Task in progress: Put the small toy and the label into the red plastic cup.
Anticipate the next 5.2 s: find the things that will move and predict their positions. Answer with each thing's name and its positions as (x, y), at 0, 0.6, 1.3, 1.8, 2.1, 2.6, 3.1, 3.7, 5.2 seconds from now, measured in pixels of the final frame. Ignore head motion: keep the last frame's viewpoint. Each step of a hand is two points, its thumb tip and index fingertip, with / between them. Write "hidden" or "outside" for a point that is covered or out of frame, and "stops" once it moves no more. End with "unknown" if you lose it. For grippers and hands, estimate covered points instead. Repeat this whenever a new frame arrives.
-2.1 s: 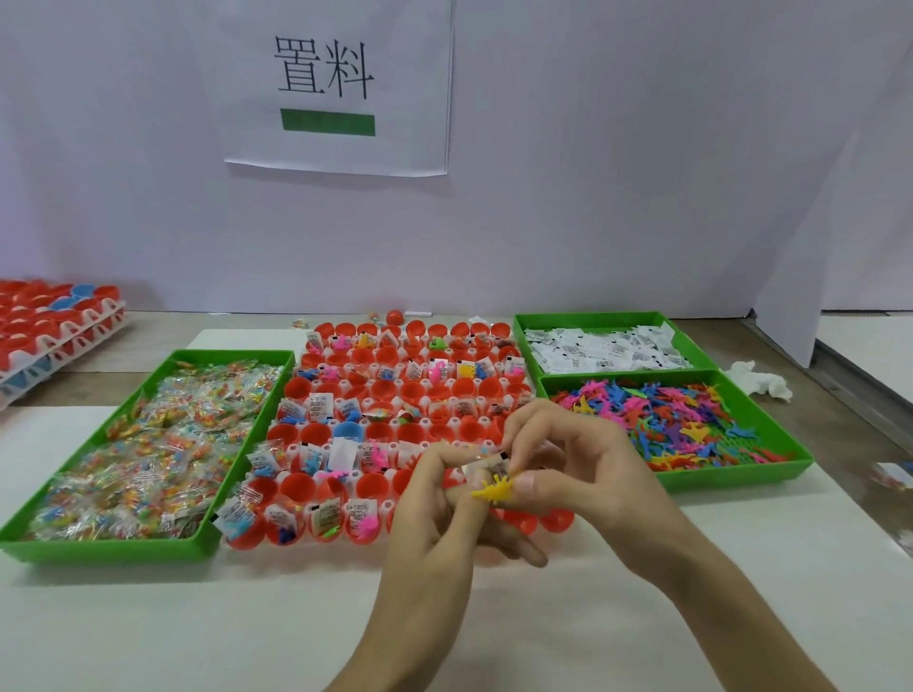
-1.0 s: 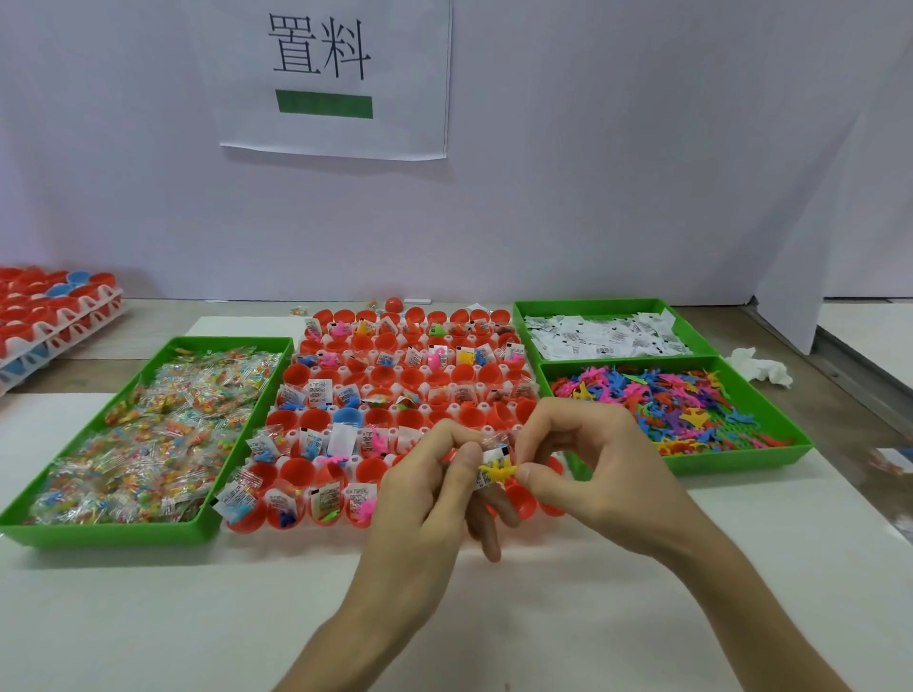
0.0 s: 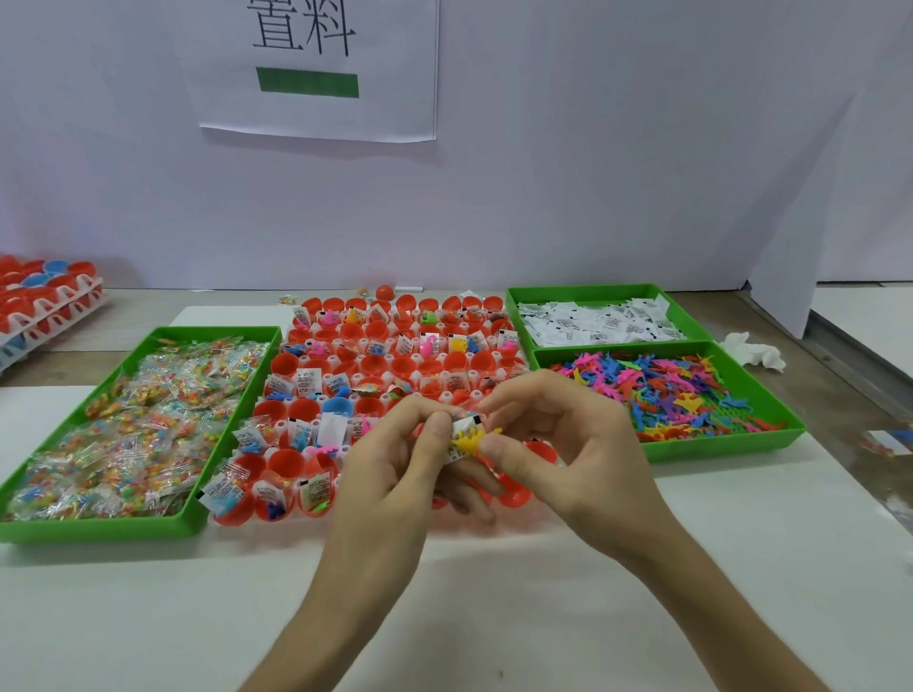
yellow toy bundled with label and packet: (469, 438) (472, 436) (467, 448) (475, 480) (472, 487) stops
left hand: (449, 414)/(475, 433) (455, 417)/(484, 446) (436, 421)/(425, 387) (483, 505)/(481, 426) (472, 502)/(476, 423) (475, 501)/(479, 420) (296, 350)/(308, 341) (195, 355)/(204, 341) (471, 454)/(455, 426)
right hand: (477, 442)/(478, 408) (488, 434)/(481, 421) (473, 448)/(473, 440) (479, 481)/(478, 476) (473, 494)/(464, 490) (467, 494)/(465, 460) (559, 383)/(546, 380) (589, 339)/(579, 332) (522, 388)/(532, 384)

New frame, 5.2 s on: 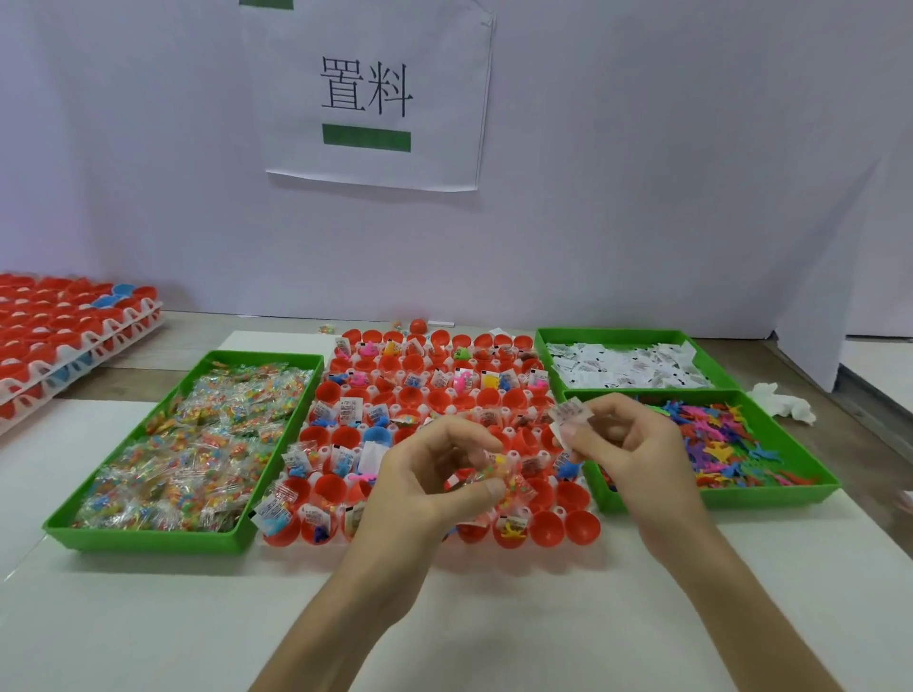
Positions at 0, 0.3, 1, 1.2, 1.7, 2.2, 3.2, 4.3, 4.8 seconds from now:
clear packet of colorful pieces: (492, 468) (497, 465) (496, 462) (498, 466) (488, 490) (509, 474) hidden hidden hidden
clear packet of colorful pieces: (514, 495) (508, 504) (479, 588) stops
small white printed label: (571, 421) (599, 382) (617, 357) (563, 428) (504, 475) (541, 469) (495, 449) (516, 452) (504, 456)
left hand: (516, 491)/(504, 464) (511, 486)/(500, 461) (516, 488)/(500, 464) (528, 495)/(504, 457) (530, 510)/(521, 459) (536, 482)/(523, 458) (505, 471)/(498, 425) (514, 475)/(505, 428) (516, 488)/(490, 476)
right hand: (558, 429)/(568, 425) (594, 388)/(601, 386) (606, 351)/(604, 354) (555, 424)/(553, 414) (489, 482)/(510, 474) (519, 472)/(531, 453) (508, 455)/(488, 439) unknown

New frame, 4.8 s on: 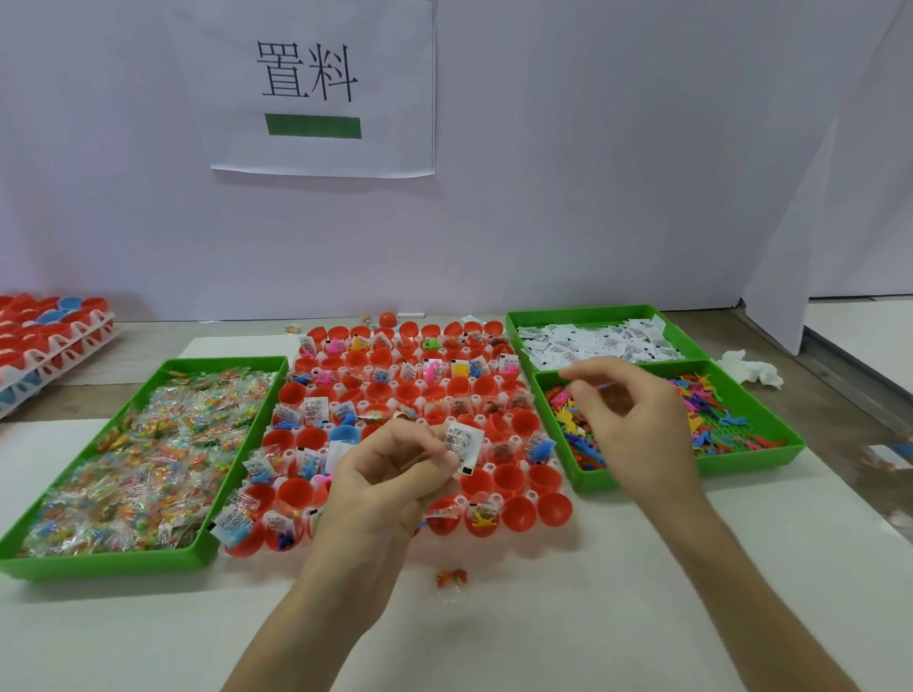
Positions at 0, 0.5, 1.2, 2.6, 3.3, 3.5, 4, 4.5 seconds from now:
small white printed label: (462, 445) (468, 453) (463, 460) (494, 461) (514, 508) stops
small blue toy: hidden (595, 425) (473, 462) (504, 466) (514, 505) stops
left hand: (476, 477)/(448, 467) (459, 466)/(469, 429) (475, 462)/(489, 425) (486, 472)/(486, 435) (439, 444)/(441, 423) (437, 444)/(444, 429) (435, 447)/(443, 433) (430, 445)/(439, 434)
right hand: (572, 383)/(557, 377) (590, 427)/(586, 418) (473, 445)/(477, 435) (510, 457)/(499, 448) (510, 499)/(502, 499) (510, 509)/(504, 507) (503, 514)/(507, 504) (508, 521)/(504, 499)

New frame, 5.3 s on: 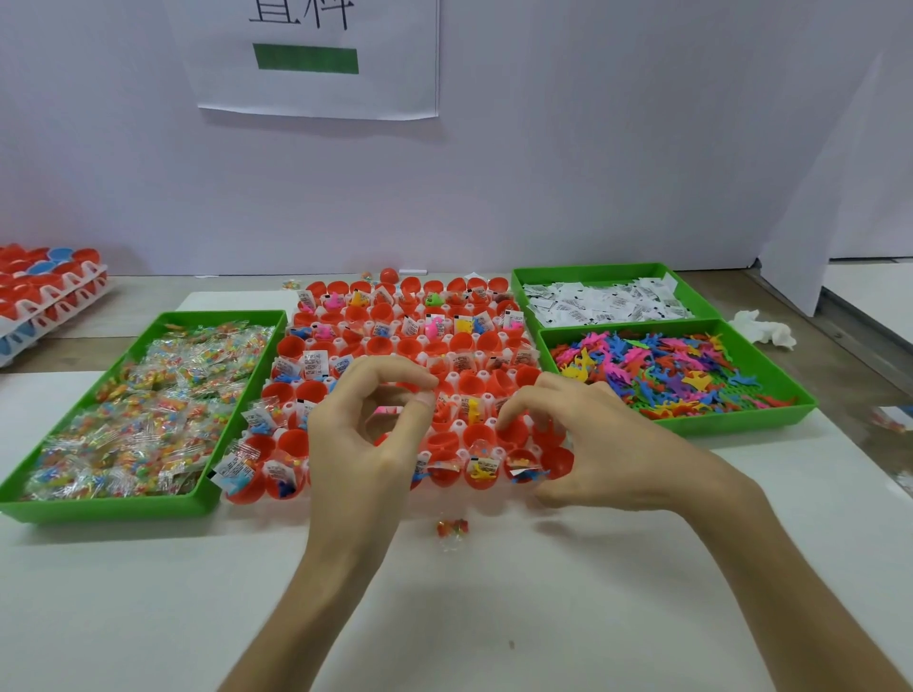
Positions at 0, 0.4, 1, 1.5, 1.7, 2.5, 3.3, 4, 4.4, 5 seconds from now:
small white printed label: hidden hidden hidden hidden hidden (634, 278) (488, 442) (495, 453) (498, 452) (508, 457)
left hand: (429, 390)/(438, 381) (347, 342)/(365, 332) (236, 367)/(238, 367) (376, 326)/(374, 311) (507, 449)/(524, 444) (523, 482)/(539, 468) (482, 444)/(467, 386) (492, 453)/(508, 426) (486, 465)/(506, 463) (496, 453)/(529, 432)
right hand: (520, 499)/(497, 430) (559, 362)/(558, 353) (595, 345)/(588, 343) (613, 337)/(602, 331) (639, 345)/(632, 336) (631, 271)/(628, 289) (486, 445)/(505, 437) (539, 386)/(538, 412) (587, 390)/(590, 367) (590, 355)/(580, 366)

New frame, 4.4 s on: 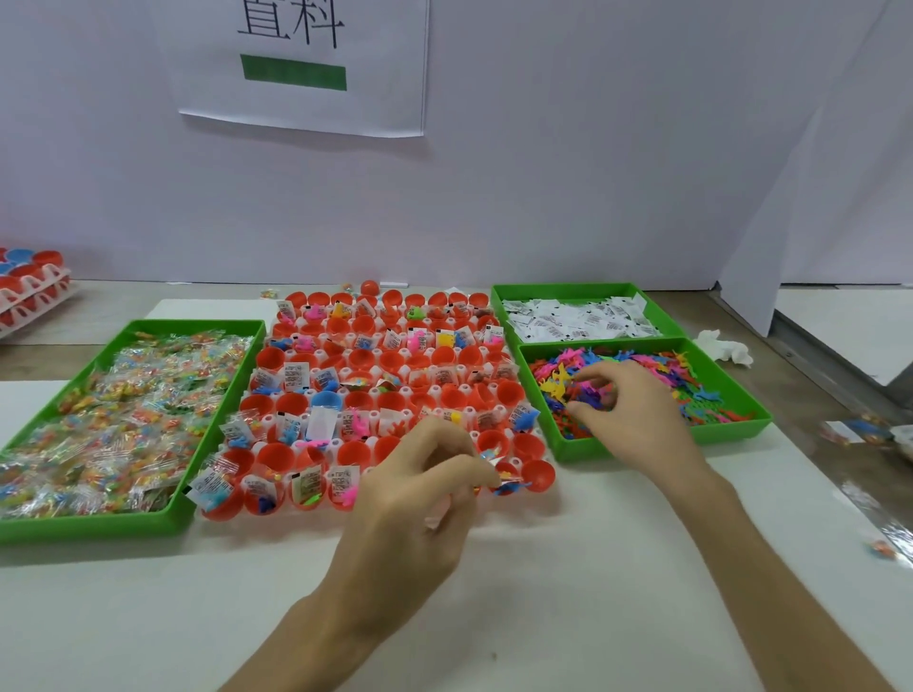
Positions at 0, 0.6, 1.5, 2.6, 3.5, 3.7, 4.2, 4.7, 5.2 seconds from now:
small white printed label: (482, 465) (495, 470) (464, 434) (467, 436) (534, 463) stops
small yellow toy: hidden (559, 377) (464, 421) (461, 425) (538, 468) stops
left hand: (470, 478)/(490, 476) (481, 466)/(513, 445) (469, 448)/(464, 408) (470, 456)/(463, 389) (466, 454)/(477, 413) (463, 452)/(474, 414) (465, 450)/(479, 417) (452, 448)/(468, 426) (451, 444)/(465, 426)
right hand: (565, 404)/(567, 382) (568, 371)/(559, 381) (479, 413)/(466, 415) (464, 443)/(460, 423) (527, 463)/(539, 459) (526, 465)/(540, 462) (528, 469)/(537, 468) (534, 477)/(542, 455) (540, 445)/(540, 444)

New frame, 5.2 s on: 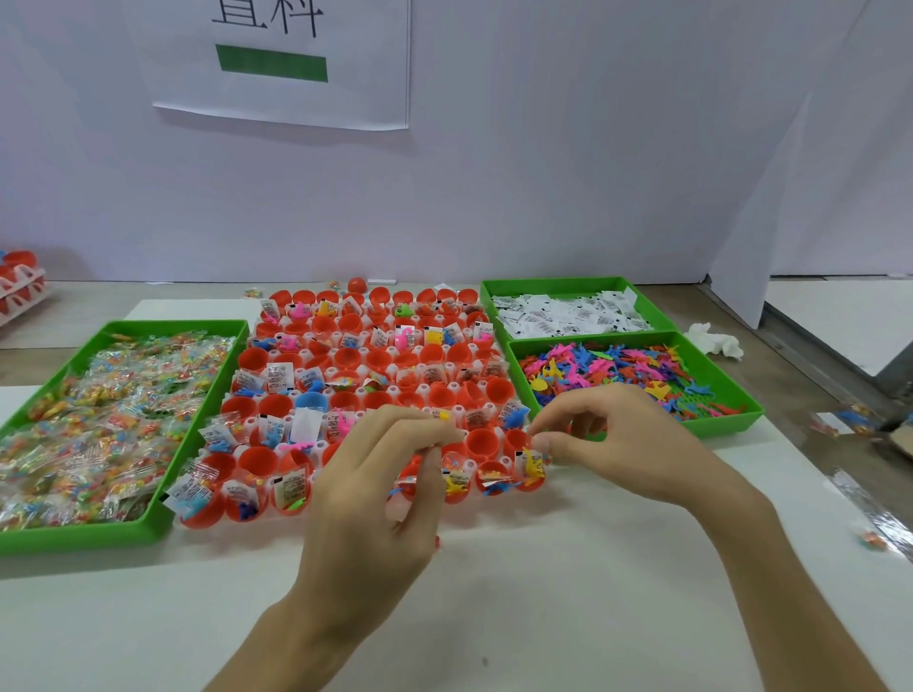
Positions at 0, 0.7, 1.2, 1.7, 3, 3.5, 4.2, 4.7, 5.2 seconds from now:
tray of red plastic cups: (365, 382) (365, 382) (365, 382) (365, 382) (365, 382) (365, 382) (366, 410) (379, 459) (384, 459)
yellow toy bundled with label and packet: (455, 482) (455, 482) (455, 482) (455, 482) (455, 482) (455, 482) (448, 520) (491, 590) (491, 587)
small white printed label: (495, 477) (495, 477) (495, 477) (495, 477) (495, 477) (495, 477) (493, 515) (540, 583) (540, 580)
small blue toy: (496, 485) (496, 485) (496, 485) (496, 485) (496, 485) (496, 485) (496, 523) (543, 592) (543, 589)
small white printed label: (524, 465) (522, 470) (526, 469) (529, 469) (524, 473) (524, 473) (531, 513) (578, 571) (580, 567)
small yellow toy: (534, 464) (528, 470) (531, 466) hidden (530, 475) (530, 475) (539, 516) (586, 572) (589, 570)
left hand: (437, 445)/(452, 426) (435, 447)/(453, 436) (435, 451)/(452, 445) (434, 451)/(450, 454) (333, 541)/(351, 518) (328, 545)/(332, 513) (304, 575)/(311, 555) unknown
right hand: (530, 443)/(530, 442) (517, 473)/(517, 466) (522, 477)/(520, 454) (526, 473)/(526, 441) (478, 531)/(456, 493) (578, 518)/(562, 485) (596, 486)/(555, 473) (589, 499)/(560, 505) (563, 494)/(545, 494)

